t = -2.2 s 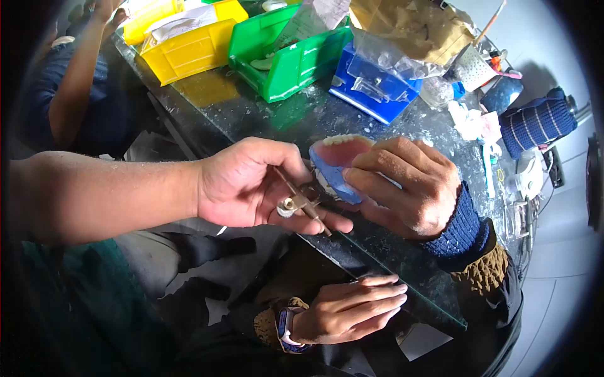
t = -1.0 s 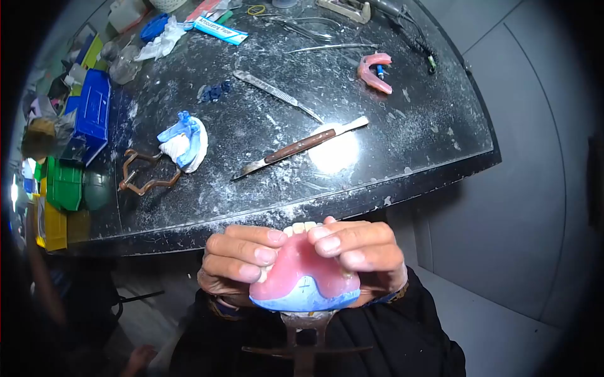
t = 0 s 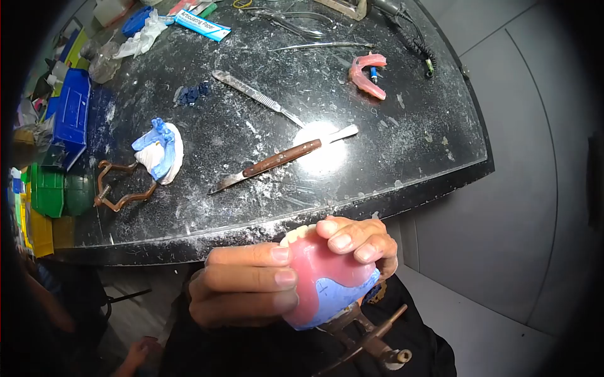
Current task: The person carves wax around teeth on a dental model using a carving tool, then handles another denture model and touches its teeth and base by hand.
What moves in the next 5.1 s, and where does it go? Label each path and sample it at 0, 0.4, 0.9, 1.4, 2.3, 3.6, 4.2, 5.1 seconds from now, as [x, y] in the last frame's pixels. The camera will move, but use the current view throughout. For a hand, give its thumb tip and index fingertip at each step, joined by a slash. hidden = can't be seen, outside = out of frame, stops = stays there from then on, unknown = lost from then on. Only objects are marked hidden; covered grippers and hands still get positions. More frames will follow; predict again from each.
upper denture on plaster cast with metal articulator arm: [327, 281] [330, 285] [325, 280] [310, 278] [350, 290] [349, 300] [338, 296] [290, 275]
left hand: [315, 276]/[295, 291] [315, 284]/[302, 289] [301, 287]/[283, 286] [292, 278]/[260, 261] [330, 302]/[314, 293] [314, 296]/[306, 301] [309, 294]/[301, 297] [287, 280]/[284, 228]
right hand: [311, 285]/[354, 255] [365, 313]/[356, 248] [326, 291]/[360, 253] [302, 302]/[351, 281] [461, 255]/[384, 280] [435, 230]/[368, 301] [441, 228]/[368, 284] [392, 323]/[315, 254]

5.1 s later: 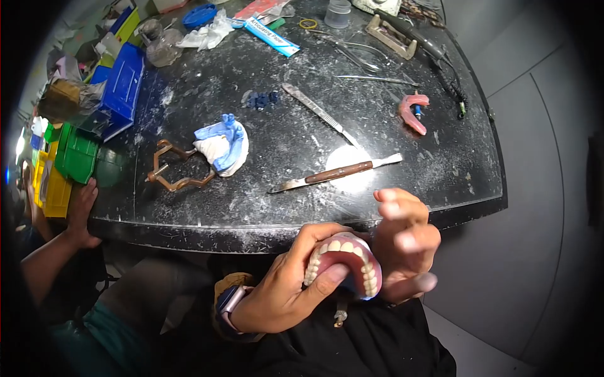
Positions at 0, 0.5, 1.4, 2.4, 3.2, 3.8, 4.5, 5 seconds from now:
upper denture on plaster cast with metal articulator arm: [343, 269] [336, 292] [353, 307] [382, 306] [406, 310] [396, 294] [365, 286] [334, 251]
left hand: [343, 272]/[341, 230] [343, 312]/[347, 273] [347, 317]/[363, 308] [372, 331]/[406, 285] [412, 308]/[412, 297] [386, 309]/[401, 271] [360, 325]/[371, 240] [356, 295]/[335, 210]
right hand: [430, 303]/[385, 243] [330, 285]/[360, 251] [392, 338]/[359, 275] [361, 331]/[402, 265] [449, 289]/[424, 270] [491, 269]/[376, 254] [415, 214]/[341, 261] [357, 302]/[364, 246]

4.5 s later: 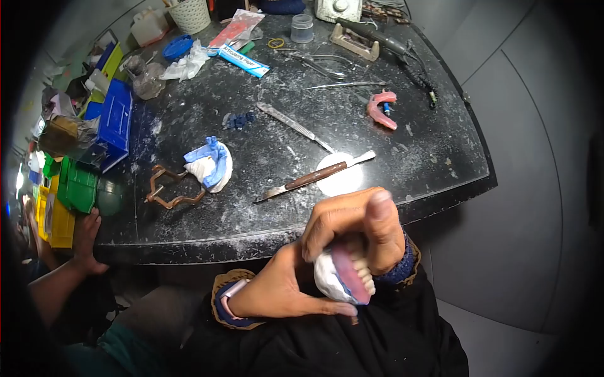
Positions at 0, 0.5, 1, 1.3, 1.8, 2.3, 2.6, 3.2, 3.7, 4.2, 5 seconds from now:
upper denture on plaster cast with metal articulator arm: [343, 271] [313, 244] [314, 236] [321, 240] [316, 248] [311, 245] [307, 246] [313, 253] [311, 237] [322, 249] [289, 253]
left hand: [350, 314]/[348, 231] [341, 285]/[310, 208] [336, 285]/[298, 203] [314, 294]/[292, 220] [310, 309]/[275, 242] [322, 293]/[267, 236] [322, 291]/[264, 233] [324, 296]/[271, 240] [323, 277]/[285, 228] [294, 243]/[161, 307] [283, 312]/[171, 213]
right hand: [367, 195]/[316, 250] [340, 290]/[339, 236] [339, 264]/[333, 236] [352, 258]/[338, 242] [349, 261]/[334, 249] [347, 248]/[322, 237] [341, 247]/[314, 237] [343, 240]/[298, 235] [326, 279]/[312, 184] [359, 273]/[295, 194] [294, 285]/[329, 248]

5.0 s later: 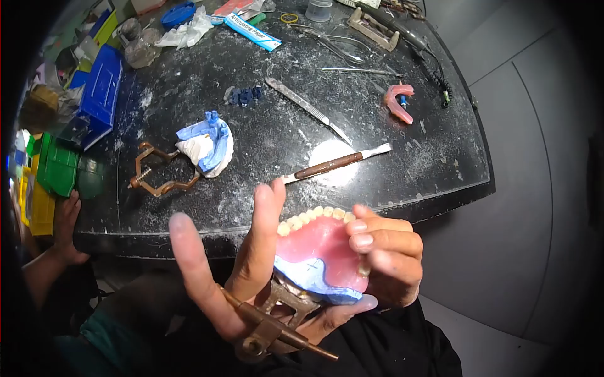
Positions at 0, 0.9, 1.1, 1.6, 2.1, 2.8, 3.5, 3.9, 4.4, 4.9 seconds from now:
upper denture on plaster cast with metal articulator arm: [318, 261] [313, 287] [314, 296] [357, 303] [321, 297] [335, 260] [333, 261] [332, 258] [328, 256] [326, 254]
left hand: [308, 328]/[162, 206] [349, 326]/[233, 229] [335, 333]/[239, 269] [237, 358]/[214, 236] [271, 259]/[352, 284] [280, 253]/[348, 245] [280, 253]/[343, 237] [277, 252]/[341, 236] [257, 235]/[344, 243] [255, 236]/[344, 246]
right hand: [317, 295]/[369, 257] [329, 317]/[317, 286] [328, 323]/[320, 298] [353, 317]/[355, 318] [356, 317]/[358, 309] [380, 341]/[347, 255] [376, 343]/[341, 265] [375, 342]/[342, 263] [377, 345]/[337, 259] [391, 343]/[345, 260]

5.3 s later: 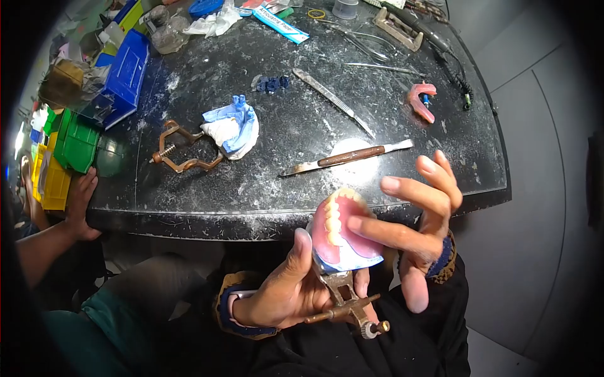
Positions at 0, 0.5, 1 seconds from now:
left hand: [268, 222]/[353, 215] [281, 235]/[356, 213] [291, 261]/[335, 209]
right hand: [419, 327]/[360, 228] [433, 316]/[359, 237] [428, 328]/[366, 253]

